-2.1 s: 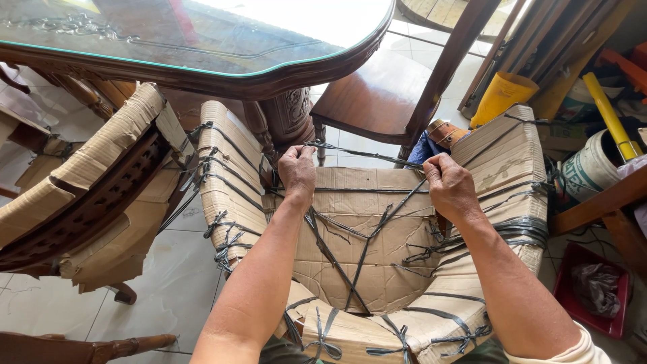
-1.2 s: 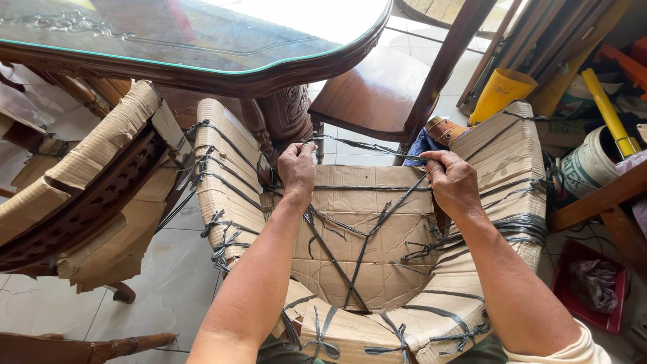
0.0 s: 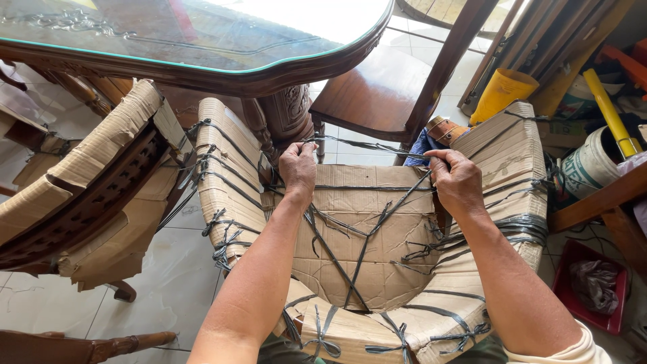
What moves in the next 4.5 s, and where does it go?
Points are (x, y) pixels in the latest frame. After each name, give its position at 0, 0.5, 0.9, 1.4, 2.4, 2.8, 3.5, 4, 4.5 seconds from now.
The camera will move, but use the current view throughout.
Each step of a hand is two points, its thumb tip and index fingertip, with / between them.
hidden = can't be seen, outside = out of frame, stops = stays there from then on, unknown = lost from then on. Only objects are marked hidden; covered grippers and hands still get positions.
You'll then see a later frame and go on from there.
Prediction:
black plastic twine: (368, 146) (366, 145) (367, 145) (367, 146) (367, 144) (366, 144) (367, 144) (380, 169) (390, 176)
left hand: (313, 144)/(317, 146) (314, 143)/(317, 146) (314, 144)/(317, 147) (314, 144)/(317, 147) (313, 144)/(316, 147) (313, 144)/(316, 146) (313, 144)/(317, 147) (356, 164)/(337, 135) (388, 178)/(386, 182)
right hand: (433, 160)/(425, 157) (433, 161)/(425, 158) (435, 158)/(426, 156) (433, 158)/(427, 154) (435, 156)/(432, 155) (433, 155)/(431, 155) (434, 156)/(428, 154) (415, 170)/(409, 167) (397, 179)/(393, 170)

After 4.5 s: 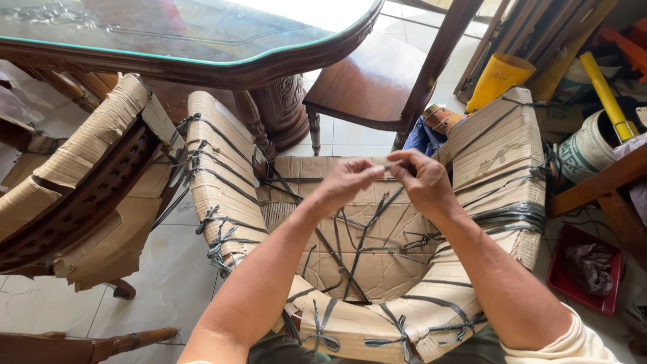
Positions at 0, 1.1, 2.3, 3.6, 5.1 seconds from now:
black plastic twine: (384, 167) (381, 160) (380, 165) (383, 177) (384, 180)
right hand: (391, 170)/(387, 160) (393, 162)/(385, 167) (387, 170)/(382, 169) (390, 174)/(387, 164) (389, 170)/(390, 178)

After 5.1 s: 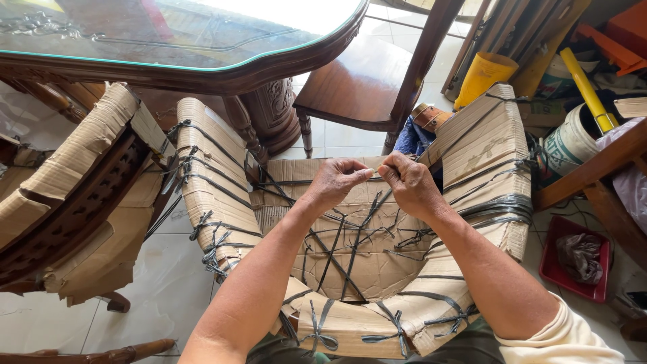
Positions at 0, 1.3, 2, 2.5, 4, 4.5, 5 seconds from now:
right hand: (379, 168)/(381, 176) (382, 160)/(385, 184) (380, 163)/(378, 171) (389, 156)/(387, 174) stops

